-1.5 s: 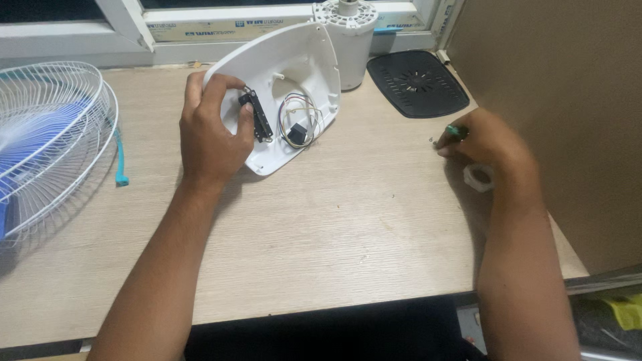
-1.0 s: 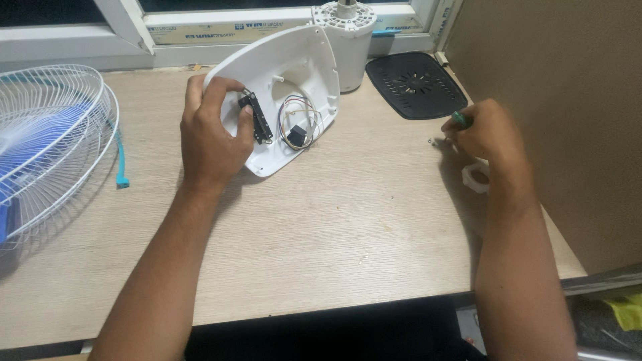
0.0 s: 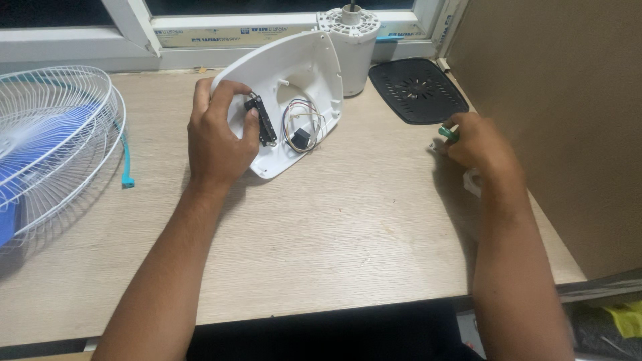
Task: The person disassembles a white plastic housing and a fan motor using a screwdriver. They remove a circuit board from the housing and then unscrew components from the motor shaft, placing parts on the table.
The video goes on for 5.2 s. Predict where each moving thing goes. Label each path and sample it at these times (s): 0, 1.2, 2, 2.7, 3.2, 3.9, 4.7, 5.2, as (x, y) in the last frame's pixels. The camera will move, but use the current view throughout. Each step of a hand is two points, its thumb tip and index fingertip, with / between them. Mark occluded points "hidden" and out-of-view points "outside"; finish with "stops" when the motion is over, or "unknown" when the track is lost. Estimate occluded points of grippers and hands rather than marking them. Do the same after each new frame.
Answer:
green-handled screwdriver: (447, 134) (383, 107) (285, 130) (291, 126) (324, 121) (353, 118) (332, 120) (338, 120)
black switch board with blue buttons: (262, 120) (260, 122) (261, 113) (268, 110) (302, 97) (335, 106) (308, 98) (310, 99)
left hand: (253, 110)/(248, 93) (240, 111)/(247, 94) (244, 107)/(244, 69) (247, 106)/(248, 99) (245, 104)/(247, 103) (254, 109)/(247, 101) (260, 117)/(248, 97) (249, 123)/(244, 100)
right hand: (441, 150)/(447, 133) (365, 84)/(341, 93) (258, 134)/(270, 101) (265, 130)/(276, 99) (296, 116)/(316, 87) (335, 107)/(349, 100) (309, 123)/(313, 97) (318, 116)/(316, 104)

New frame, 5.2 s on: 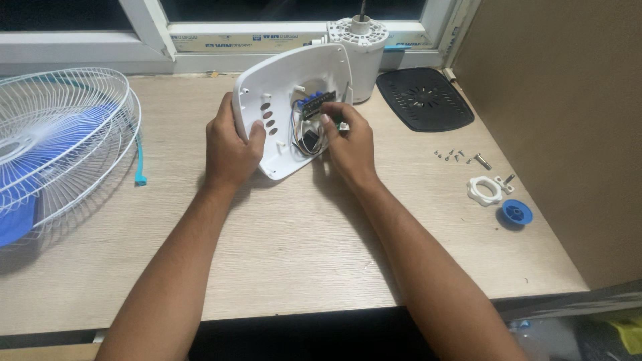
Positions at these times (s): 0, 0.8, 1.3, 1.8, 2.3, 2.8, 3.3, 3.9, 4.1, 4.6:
white plastic fan base housing: (291, 105) (290, 105) (288, 103) (290, 106) (280, 102) (235, 93) (193, 79) stops
green-handled screwdriver: (343, 123) (323, 120) (333, 113) (346, 114) (357, 112) (355, 114) (319, 129) (310, 141) (310, 145) (334, 139)
black switch board with blue buttons: (317, 102) (310, 97) (305, 95) (308, 97) (298, 95) (250, 82) (205, 67) stops
left hand: (258, 124)/(253, 102) (257, 122)/(251, 102) (255, 125)/(249, 103) (259, 124)/(251, 103) (242, 117)/(236, 97) (205, 113)/(188, 88) (171, 109)/(146, 97) (191, 106)/(170, 100) (216, 120)/(194, 115) (192, 104)/(141, 106)
right hand: (324, 118)/(322, 107) (317, 130)/(306, 100) (327, 121)/(319, 94) (340, 119)/(339, 91) (350, 111)/(352, 93) (345, 111)/(346, 97) (327, 135)/(323, 109) (318, 140)/(310, 122) (313, 144)/(308, 129) (315, 120)/(319, 132)

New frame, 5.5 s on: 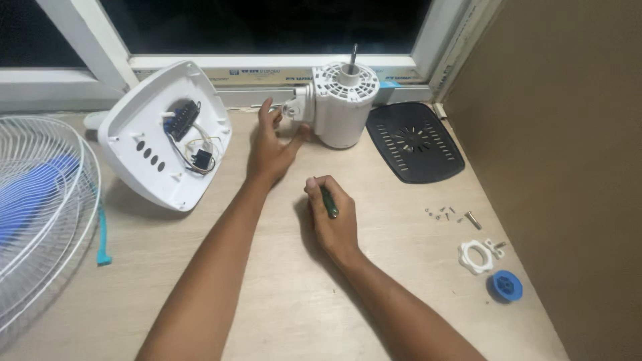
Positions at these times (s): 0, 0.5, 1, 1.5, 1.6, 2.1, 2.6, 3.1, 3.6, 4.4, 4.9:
white plastic fan base housing: (166, 137) (166, 137) (166, 137) (166, 137) (166, 137) (166, 137) (174, 143) (165, 145) (140, 143) (170, 149) (222, 51)
green-handled screwdriver: (328, 201) (338, 208) (340, 210) (338, 213) (338, 213) (339, 212) (345, 212) (339, 210) (293, 198) (446, 185) (484, 184)
black switch board with blue buttons: (183, 120) (183, 120) (188, 120) (221, 130) (227, 134) (239, 147) (239, 147) (239, 147) (277, 183) (427, 170) (432, 166)
left hand: (312, 126)/(270, 95) (288, 128)/(287, 127) (251, 143)/(209, 130) (256, 151)/(233, 151) (258, 154)/(239, 155) (226, 152)/(205, 147) (137, 161)/(121, 153) (116, 185)/(101, 175) (99, 209)/(76, 200) (124, 206)/(92, 199) (155, 88)/(58, 46)
right hand: (310, 185)/(306, 198) (321, 186)/(311, 201) (323, 188)/(314, 204) (321, 191)/(313, 208) (321, 191)/(313, 207) (323, 189)/(313, 208) (331, 187)/(319, 202) (303, 211)/(317, 188) (269, 197)/(290, 180) (430, 179)/(442, 172) (479, 163)/(484, 158)

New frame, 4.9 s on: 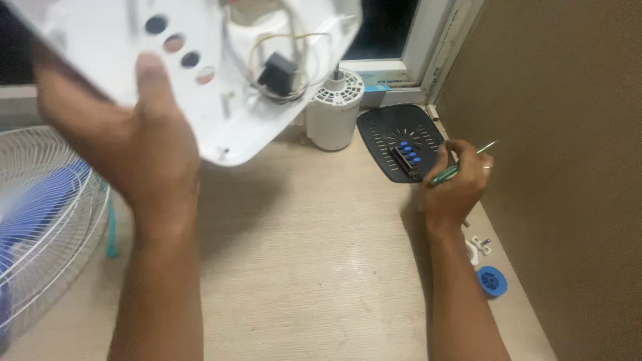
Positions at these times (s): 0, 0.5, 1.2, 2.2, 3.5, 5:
white plastic fan base housing: (206, 50) (443, 61) (438, 99) (382, 112) (342, 108) (343, 125)
green-handled screwdriver: (451, 169) (469, 174) (481, 174) (431, 171) (360, 185) (323, 216)
white fan motor: (333, 110) (333, 110) (333, 110) (300, 127) (256, 153) (198, 251)
left hand: (149, 83)/(68, 46) (381, 61)/(371, 37) (347, 68)/(317, 49) (291, 162)/(263, 104) (261, 199)/(207, 147) (215, 208)/(222, 157)
right hand: (446, 150)/(450, 145) (474, 146)/(480, 134) (471, 149)/(468, 143) (418, 149)/(426, 144) (348, 177)/(370, 145) (298, 200)/(294, 190)

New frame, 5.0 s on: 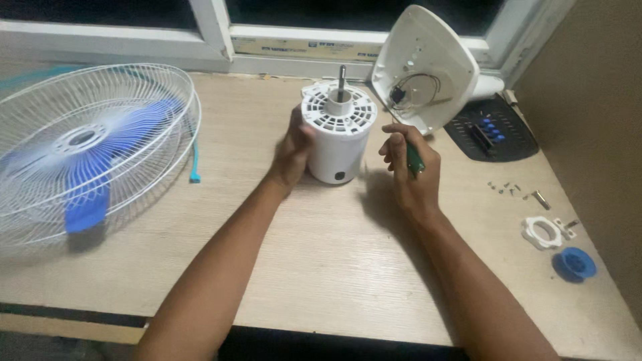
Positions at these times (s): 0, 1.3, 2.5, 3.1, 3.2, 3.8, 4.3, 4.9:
green-handled screwdriver: (412, 155) (380, 169) (393, 152) (362, 151) (361, 152) (360, 166) (366, 178) (355, 168)
white fan motor: (337, 132) (332, 138) (300, 139) (302, 144) (304, 145) stops
left hand: (314, 133)/(313, 98) (335, 170)/(318, 94) (258, 100)/(264, 95) (260, 122)/(266, 111) (263, 122)/(268, 112) (278, 113)/(286, 111) (276, 115)/(283, 114) (280, 115)/(289, 108)
right hand: (394, 134)/(384, 130) (363, 163)/(354, 160) (388, 155)/(401, 122) (370, 158)/(356, 169) (371, 158)/(358, 167) (370, 172)/(363, 183) (367, 174)/(360, 189) (365, 174)/(353, 182)

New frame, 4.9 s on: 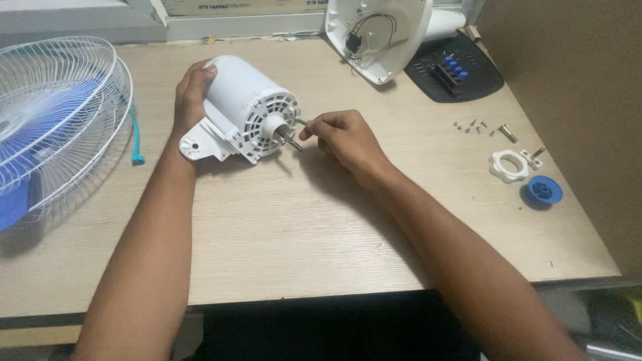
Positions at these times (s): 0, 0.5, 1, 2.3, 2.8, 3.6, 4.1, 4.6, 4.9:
green-handled screwdriver: (303, 122) (302, 122) (303, 120) (320, 125) stops
right hand: (314, 128)/(303, 139) (311, 126)/(298, 139) (309, 125)/(297, 137) (311, 127)/(308, 122) (305, 125)/(307, 121) (313, 129)/(302, 113) (310, 119)/(304, 115) (307, 130)/(296, 112) (307, 128)/(305, 108)

